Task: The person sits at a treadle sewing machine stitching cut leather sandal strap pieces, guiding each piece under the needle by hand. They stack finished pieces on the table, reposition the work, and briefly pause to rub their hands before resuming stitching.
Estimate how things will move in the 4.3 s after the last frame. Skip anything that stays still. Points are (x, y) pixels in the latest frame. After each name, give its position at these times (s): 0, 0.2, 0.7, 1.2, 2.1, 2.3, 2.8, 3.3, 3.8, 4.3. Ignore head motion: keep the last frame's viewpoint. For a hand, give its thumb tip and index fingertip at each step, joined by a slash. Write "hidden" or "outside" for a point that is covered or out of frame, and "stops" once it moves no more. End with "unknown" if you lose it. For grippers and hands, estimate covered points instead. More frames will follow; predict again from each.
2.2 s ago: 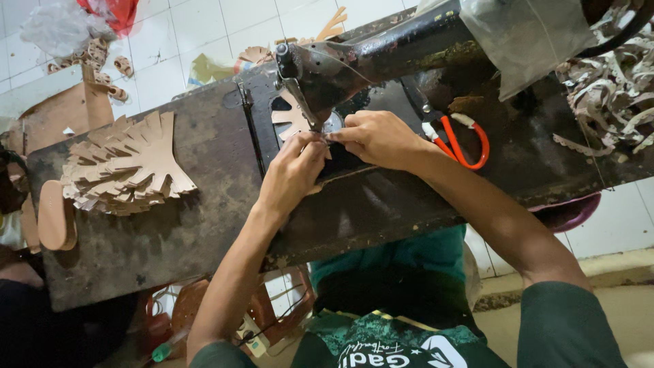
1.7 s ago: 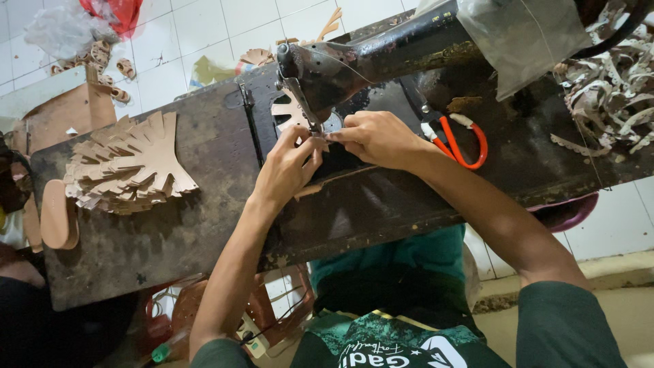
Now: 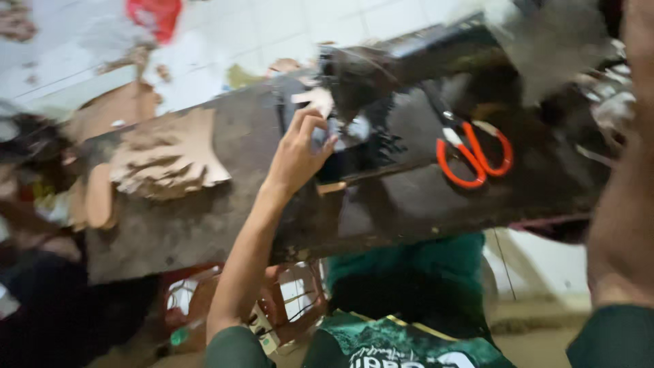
tan fringed leather sandal upper: (186, 148) (186, 148) (161, 140) (379, 198) (398, 185) (398, 182) (354, 179) (359, 183) stops
thin whitish trim strip: hidden hidden hidden hidden outside outside (525, 126) (371, 138) (390, 148) (381, 137)
left hand: (330, 136)/(319, 124) (236, 116)/(227, 101) (207, 120)/(197, 115) (385, 163)/(387, 143) (407, 154)/(403, 136) (401, 152)/(398, 131) (350, 152)/(344, 143) (355, 165)/(352, 153) (355, 165)/(350, 155) (354, 171)/(352, 159)

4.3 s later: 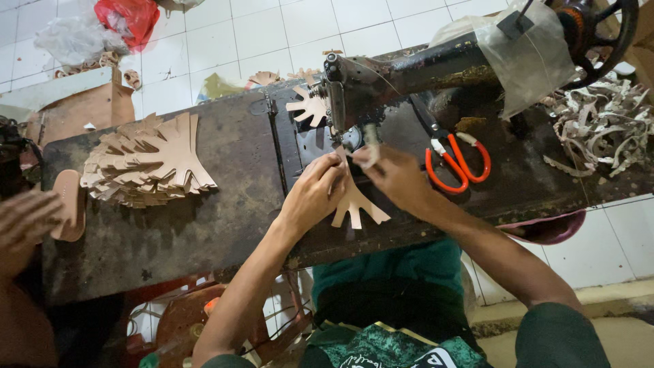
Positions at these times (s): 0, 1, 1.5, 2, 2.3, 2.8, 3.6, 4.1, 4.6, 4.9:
thin whitish trim strip: (371, 148) (355, 179) (346, 177) (346, 180) (347, 180) (345, 176) (343, 170) (344, 170) (344, 167) (350, 172)
left hand: (344, 182)/(342, 169) (338, 184)/(341, 166) (337, 181)/(340, 161) (337, 183)/(340, 161) (336, 183)/(341, 161) (335, 185)/(340, 159) (339, 172)/(338, 160) (335, 176)/(338, 157) (341, 183)/(339, 154) (343, 169)/(342, 158)
right hand: (362, 167)/(357, 153) (351, 198)/(348, 183) (351, 198)/(350, 183) (355, 199)/(353, 185) (355, 200)/(353, 186) (355, 183)/(357, 168) (351, 107)/(354, 105) (356, 159)/(349, 149) (356, 165)/(345, 151) (355, 186)/(352, 167)

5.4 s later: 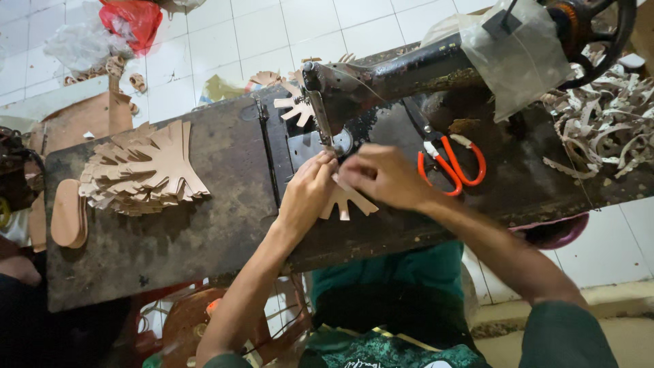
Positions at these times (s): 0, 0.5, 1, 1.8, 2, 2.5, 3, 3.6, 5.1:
tan fringed leather sandal upper: (340, 191) (339, 191) (339, 189) (334, 180) (335, 179) (335, 176) (331, 168) (329, 164) (317, 153)
thin whitish trim strip: (340, 182) (336, 179) (336, 177) (331, 161) (330, 158) (331, 157) (332, 156) (336, 156) hidden
right hand: (346, 178)/(344, 169) (354, 170)/(336, 154) (353, 169)/(336, 153) (352, 170)/(337, 155) (352, 169)/(338, 155) (351, 168)/(338, 155) (351, 168)/(338, 154) (353, 168)/(350, 160) (351, 166)/(343, 156)

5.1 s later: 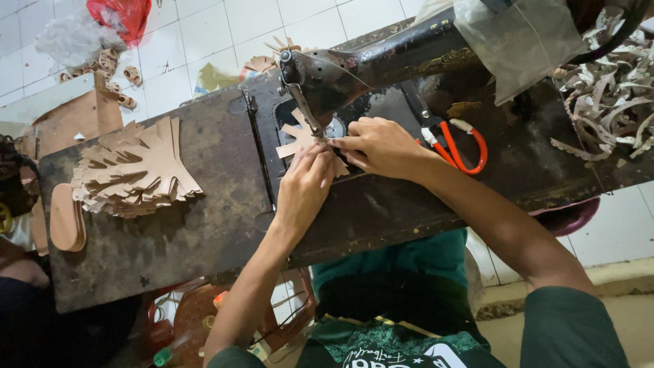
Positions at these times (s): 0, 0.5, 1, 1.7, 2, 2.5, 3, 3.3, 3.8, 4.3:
tan fringed leather sandal upper: (310, 143) (308, 140) (305, 134) (301, 130) (300, 126) (298, 123) (298, 119) stops
left hand: (332, 165)/(330, 153) (328, 165)/(329, 154) (326, 164)/(327, 153) (326, 168)/(327, 156) (324, 163)/(325, 154) (321, 156)/(323, 147) stops

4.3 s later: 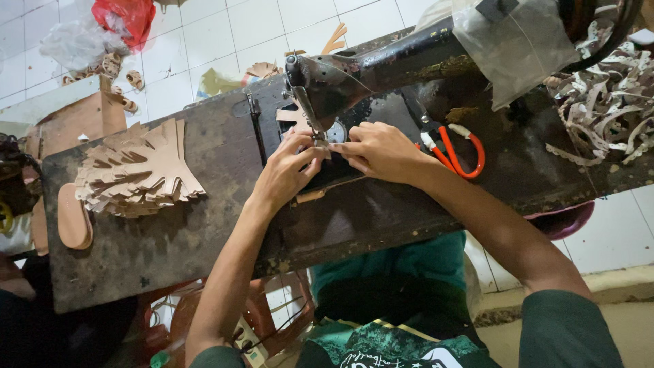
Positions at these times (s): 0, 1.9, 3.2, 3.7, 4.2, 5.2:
tan fringed leather sandal upper: (298, 120) (292, 104) stops
tan fringed leather sandal upper: (159, 159) (159, 159) (383, 199) (376, 184) (380, 180) (352, 187)
thin whitish trim strip: hidden hidden (615, 70) outside (414, 174) (433, 194)
left hand: (320, 160)/(324, 153) (242, 126)/(225, 106) (384, 163)/(380, 149) (370, 146)/(363, 132) (410, 185)/(409, 164) (346, 176)/(336, 152)
right hand: (347, 162)/(334, 150) (506, 85)/(513, 71) (610, 55)/(617, 44) outside (415, 190)/(413, 183) (405, 167)/(405, 149)

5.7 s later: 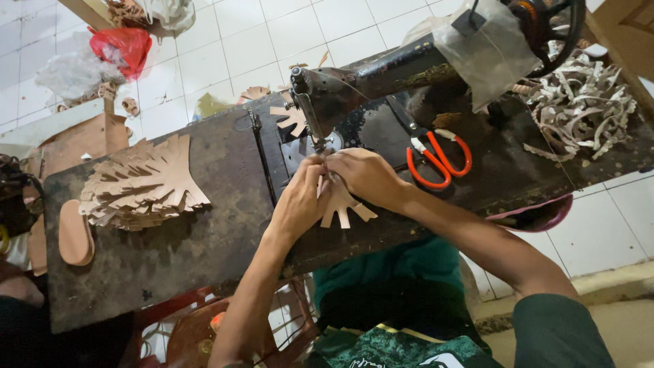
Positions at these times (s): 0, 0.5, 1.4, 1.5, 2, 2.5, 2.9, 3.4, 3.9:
thin whitish trim strip: (330, 172) (335, 178) (343, 199) (343, 199) (344, 199) (329, 179) (328, 178) stops
right hand: (335, 174)/(327, 162) (343, 187)/(335, 173) (349, 206)/(341, 190) (349, 206)/(341, 190) (349, 206)/(339, 188) (335, 125)/(337, 124) (327, 115)/(336, 123) (342, 164)/(334, 156) (342, 171)/(329, 156)

